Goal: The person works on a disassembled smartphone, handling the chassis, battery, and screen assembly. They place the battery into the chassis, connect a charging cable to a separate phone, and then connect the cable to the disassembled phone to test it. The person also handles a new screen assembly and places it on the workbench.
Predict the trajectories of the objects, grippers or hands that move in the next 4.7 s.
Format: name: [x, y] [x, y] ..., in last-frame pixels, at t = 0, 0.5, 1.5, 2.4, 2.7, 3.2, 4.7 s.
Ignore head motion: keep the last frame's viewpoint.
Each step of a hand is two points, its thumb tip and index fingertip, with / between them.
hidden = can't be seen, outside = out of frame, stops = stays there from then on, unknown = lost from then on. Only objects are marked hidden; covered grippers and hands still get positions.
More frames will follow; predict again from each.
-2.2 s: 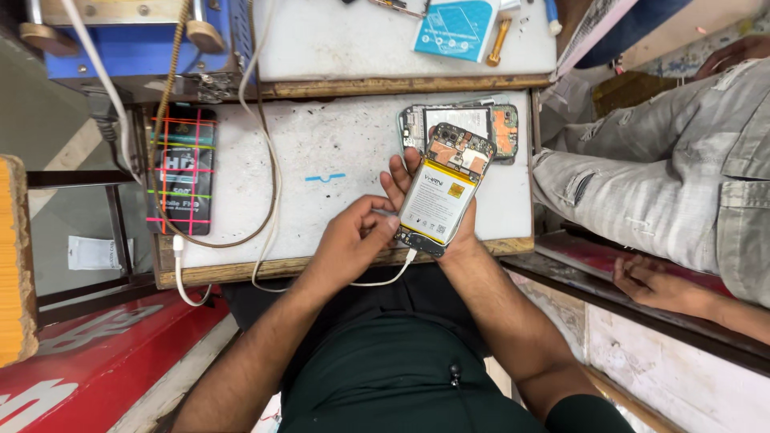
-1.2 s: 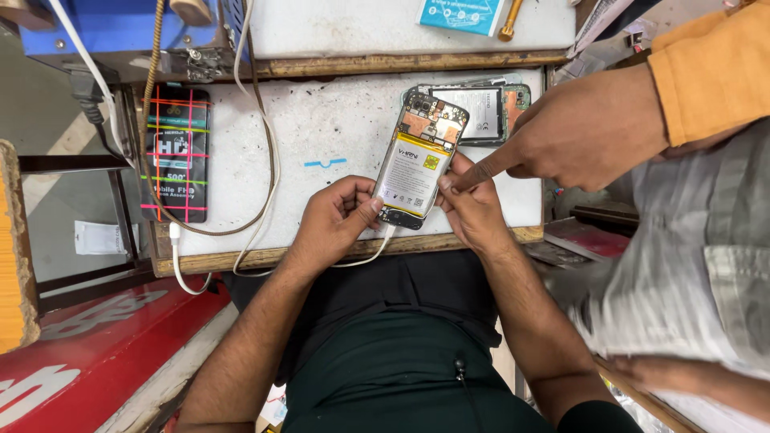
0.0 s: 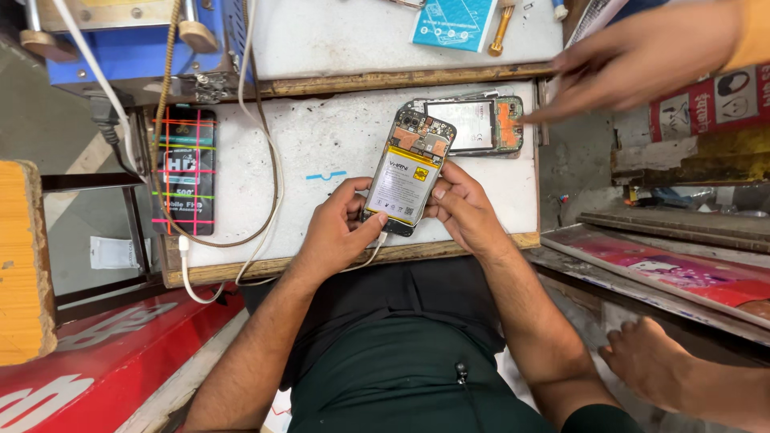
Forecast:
opened smartphone with yellow-edged battery: [408, 172] [406, 183] [416, 189] [423, 176] [425, 169] [400, 186] [395, 183]
left hand: [384, 218]/[377, 184] [370, 219]/[381, 187] [385, 231]/[388, 189] [383, 241]/[373, 227] [376, 230]/[366, 221] [409, 216]/[419, 192] [399, 211]/[421, 186]
right hand: [437, 190]/[420, 162] [438, 204]/[420, 170] [441, 196]/[427, 175] [447, 181]/[437, 160] [447, 174]/[437, 156] [415, 213]/[408, 181] [410, 206]/[404, 173]

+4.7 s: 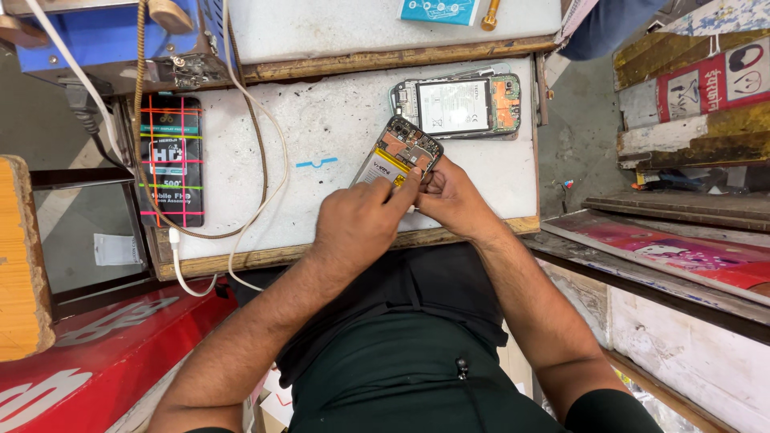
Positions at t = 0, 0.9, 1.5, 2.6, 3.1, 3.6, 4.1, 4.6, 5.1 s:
opened smartphone with yellow-edged battery: [391, 171] [424, 165] [432, 159] [423, 158] [408, 179] [392, 184] [389, 194] [384, 186] [384, 174]
white charging cable: [232, 255] [237, 268] [247, 267] [218, 263] [224, 259] [220, 252] [222, 260] [223, 256] [227, 249]
left hand: [395, 199]/[417, 172] [364, 251]/[368, 246] [400, 230]/[391, 213] [376, 220]/[364, 206] [369, 232]/[350, 227] [394, 198]/[384, 171] [395, 210]/[385, 189] [384, 202]/[377, 173] [408, 198]/[394, 146]
right hand: [408, 194]/[401, 160] [457, 150]/[444, 131] [462, 138]/[444, 129] [454, 149]/[441, 135] [442, 168]/[421, 155] [423, 187]/[419, 150] [414, 186]/[413, 176] [409, 180]/[409, 169] [403, 150]/[398, 142]

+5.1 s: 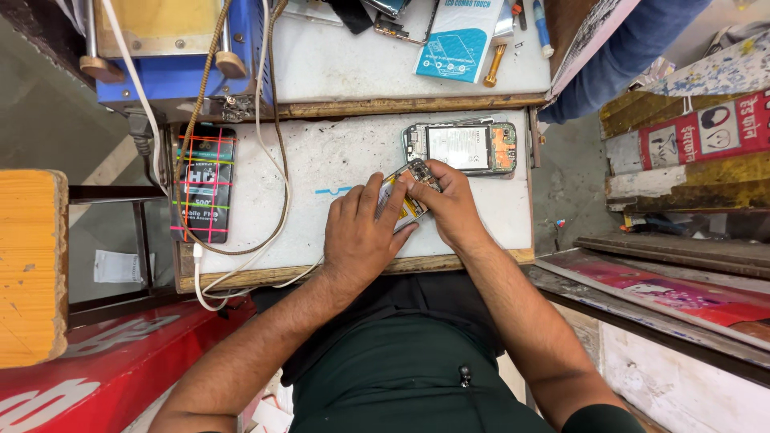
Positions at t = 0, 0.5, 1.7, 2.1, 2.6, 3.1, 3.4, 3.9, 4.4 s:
opened smartphone with yellow-edged battery: [391, 204] [391, 204] [353, 183] [357, 184] [355, 184] stops
white charging cable: [241, 267] [233, 270] [318, 289] stops
left hand: [412, 228]/[402, 179] [409, 223]/[398, 177] [314, 167]/[377, 158] [317, 171]/[380, 164] [314, 169]/[377, 158] [314, 169]/[376, 160] [311, 167]/[373, 157] stops
right hand: [409, 183]/[405, 176] [450, 161]/[417, 166] [435, 173]/[408, 175] [432, 177]/[407, 179] [424, 185]/[404, 184] [419, 191]/[403, 187] [423, 202]/[408, 200] outside outside

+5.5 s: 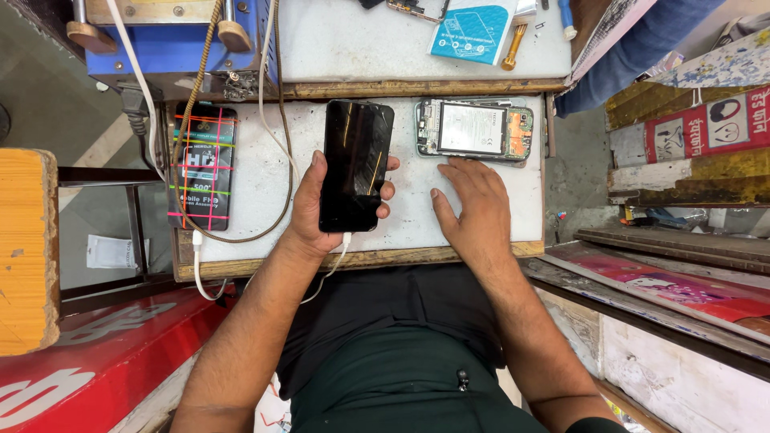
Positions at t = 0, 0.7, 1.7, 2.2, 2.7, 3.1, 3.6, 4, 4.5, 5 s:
opened smartphone with yellow-edged battery: [355, 166] [371, 169] [398, 205] [401, 205] [399, 200] [396, 199] [397, 197] [397, 197] [400, 201] [401, 206]
white charging cable: [322, 279] [317, 280] [226, 261] [229, 261] [251, 262] [249, 256] [251, 254] [254, 249] [244, 250] [247, 242]
left hand: [314, 151]/[375, 136] [367, 167]/[390, 145] [354, 234]/[348, 205] [344, 228]/[341, 217] [418, 222]/[424, 212] [416, 214]/[427, 213] [417, 216]/[425, 211] [419, 208]/[434, 205] [400, 201]/[416, 190] [417, 195]/[433, 190]
right hand: [436, 194]/[443, 169] [439, 194]/[439, 178] [438, 216]/[432, 196] [443, 212]/[432, 197] [449, 206]/[437, 188] [451, 211]/[436, 186] [448, 206]/[435, 185] [453, 208]/[440, 186] stops

